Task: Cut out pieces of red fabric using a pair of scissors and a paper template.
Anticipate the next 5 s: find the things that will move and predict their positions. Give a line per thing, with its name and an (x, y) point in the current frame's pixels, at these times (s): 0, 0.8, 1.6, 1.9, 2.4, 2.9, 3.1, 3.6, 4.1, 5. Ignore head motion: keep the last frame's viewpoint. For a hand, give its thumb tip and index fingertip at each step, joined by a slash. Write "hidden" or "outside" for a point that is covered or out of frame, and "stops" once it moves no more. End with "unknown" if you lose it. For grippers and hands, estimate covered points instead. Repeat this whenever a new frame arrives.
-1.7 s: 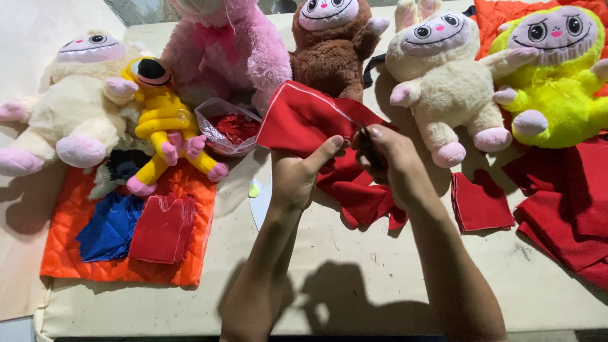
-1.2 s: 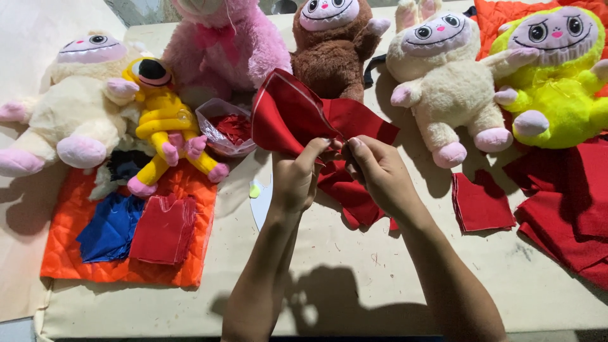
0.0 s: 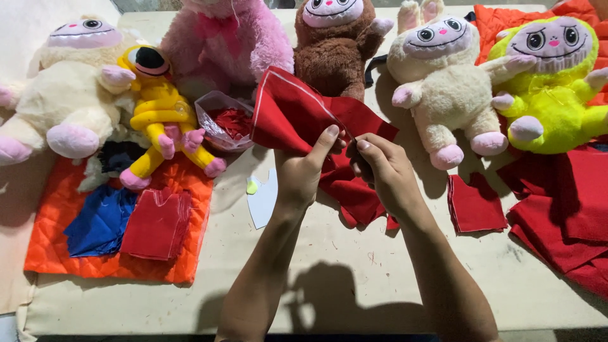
red fabric with chalk outline: (321, 125) (331, 129) (331, 128) (333, 129) (336, 132) (337, 133) (339, 133) (338, 129) (347, 134) (340, 125)
small black scissors: (353, 147) (358, 146) (359, 145) (359, 144) (361, 146) (361, 145) (362, 145) (369, 144) (391, 134) (367, 146)
left hand: (334, 130)/(328, 123) (354, 139)/(329, 121) (352, 133)/(328, 115) (354, 138)/(331, 119) (352, 143)/(329, 115) (358, 146)/(335, 122) (357, 145)/(336, 121) (352, 141)/(332, 117) (371, 149)/(357, 157) (342, 147)/(326, 125)
right hand: (359, 141)/(346, 155) (364, 139)/(353, 156) (365, 139)/(355, 157) (365, 139)/(356, 156) (365, 139)/(358, 157) (366, 139)/(360, 158) (367, 140)/(360, 159) (373, 134)/(362, 151) (369, 145)/(375, 148) (375, 132)/(357, 158)

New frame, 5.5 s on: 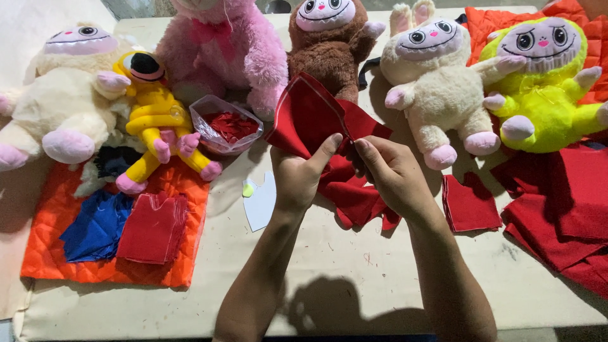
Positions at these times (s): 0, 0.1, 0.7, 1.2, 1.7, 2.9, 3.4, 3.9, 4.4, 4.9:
red fabric with chalk outline: (331, 128) (330, 128) (332, 129) (335, 130) (335, 133) (339, 139) (339, 147) (339, 129) stops
small black scissors: (352, 148) (352, 146) (355, 145) (358, 143) (363, 142) (356, 144) (367, 156) (353, 148) stops
left hand: (337, 136)/(313, 108) (340, 139)/(318, 111) (342, 139)/(320, 111) (347, 141)/(326, 114) (357, 147)/(337, 121) (339, 132)/(325, 120) (334, 129)/(313, 117) (343, 134)/(321, 118) stops
right hand: (358, 139)/(351, 163) (360, 138)/(350, 161) (360, 136)/(346, 147) (362, 133)/(350, 137) (370, 131)/(355, 135) (368, 136)/(350, 142) (373, 148)/(355, 163) (363, 140)/(343, 149) (359, 139)/(343, 151) (359, 138)/(361, 129)

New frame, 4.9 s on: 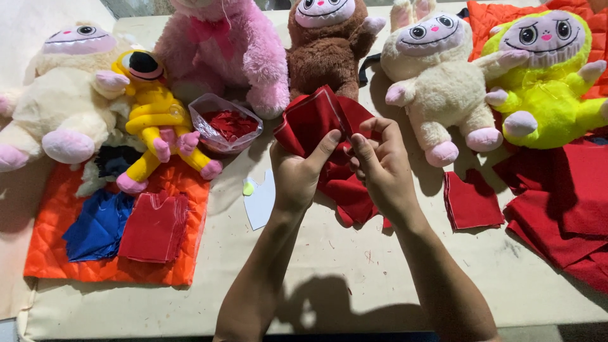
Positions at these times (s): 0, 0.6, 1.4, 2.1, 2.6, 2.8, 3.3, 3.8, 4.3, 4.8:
red fabric with chalk outline: (334, 125) (335, 130) (337, 137) (340, 144) (342, 145) (343, 145) (343, 144) (347, 153) (339, 152) (336, 147)
small black scissors: (349, 143) (356, 142) (364, 140) (369, 139) (373, 138) (373, 137) (373, 137) (393, 140) (391, 151) (361, 157)
left hand: (340, 133)/(320, 111) (347, 142)/(329, 118) (358, 151)/(341, 129) (363, 157)/(350, 135) (366, 160)/(354, 138) (366, 158)/(352, 135) (363, 156)/(348, 135) (336, 144)/(328, 131) (258, 162)/(329, 148) (336, 164)/(326, 157)
right hand: (358, 135)/(361, 126) (364, 134)/(368, 114) (371, 133)/(376, 119) (377, 129)/(381, 119) (379, 127)/(383, 118) (382, 126)/(384, 119) (381, 125)/(383, 120) (395, 144)/(388, 130) (371, 154)/(376, 159) (344, 162)/(347, 163)

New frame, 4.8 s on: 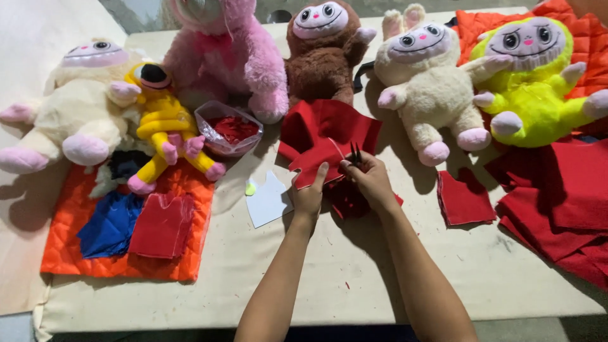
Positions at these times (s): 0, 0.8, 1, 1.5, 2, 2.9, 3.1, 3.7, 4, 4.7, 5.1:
small black scissors: (356, 157) (333, 175) (334, 175) (338, 171) (336, 179) (339, 174) stops
left hand: (332, 163)/(324, 158) (320, 161)/(304, 150) (323, 163)/(308, 150) (327, 168)/(314, 153) (324, 169)/(314, 158) (330, 165)/(315, 151) (331, 166)/(317, 150) (332, 172)/(320, 155) (331, 172)/(319, 156) (329, 162)/(313, 145) (331, 164)/(317, 149)
right hand: (340, 161)/(343, 162) (334, 169)/(323, 180) (339, 167)/(332, 184) (342, 164)/(335, 179) (335, 171)/(334, 193) (342, 169)/(335, 183) (343, 169)/(335, 182) (343, 166)/(334, 175) (345, 166)/(334, 176) (337, 168)/(334, 189) (346, 164)/(341, 190)

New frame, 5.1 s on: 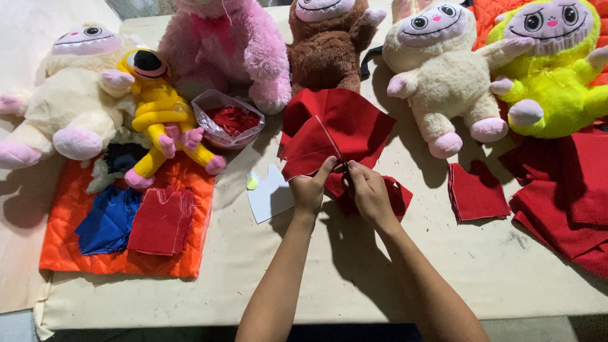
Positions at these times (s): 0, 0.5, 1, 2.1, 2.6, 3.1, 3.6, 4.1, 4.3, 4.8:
left hand: (336, 160)/(321, 144) (337, 168)/(324, 151) (341, 169)/(325, 149) (346, 167)/(337, 157) (346, 168)/(339, 157) (348, 167)/(338, 160) (355, 173)/(341, 168) stops
right hand: (351, 161)/(347, 188) (350, 162)/(340, 177) (351, 161)/(339, 173) (355, 159)/(345, 164) (355, 163)/(345, 162) stops

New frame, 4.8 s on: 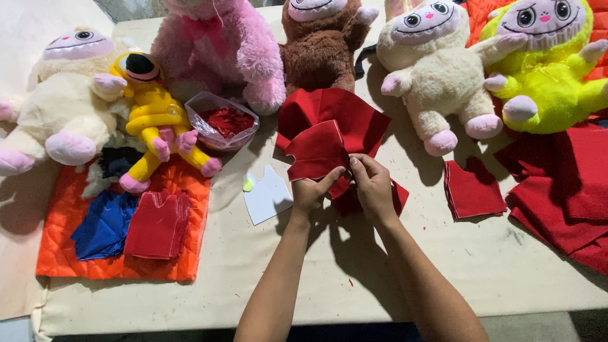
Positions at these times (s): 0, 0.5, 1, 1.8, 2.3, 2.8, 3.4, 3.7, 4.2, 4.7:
small black scissors: (349, 164) (348, 164) (350, 164) (351, 163) (356, 161) (346, 166) (342, 169) (347, 176) (362, 163) (349, 160)
left hand: (346, 171)/(338, 162) (343, 169)/(336, 157) (351, 174)/(339, 163) (365, 168)/(347, 180) (355, 176)/(345, 168) (242, 173)/(294, 170) (333, 186)/(332, 172) (324, 178)/(324, 166) (320, 164)/(317, 163) (345, 180)/(345, 172)
right hand: (354, 158)/(343, 158) (353, 159)/(343, 157) (354, 158)/(344, 156) (356, 157)/(346, 155) (362, 155)/(351, 154) (350, 160)/(341, 162) (346, 163)/(339, 168) (348, 169)/(344, 170) (368, 157)/(353, 157) (354, 157)/(344, 153)

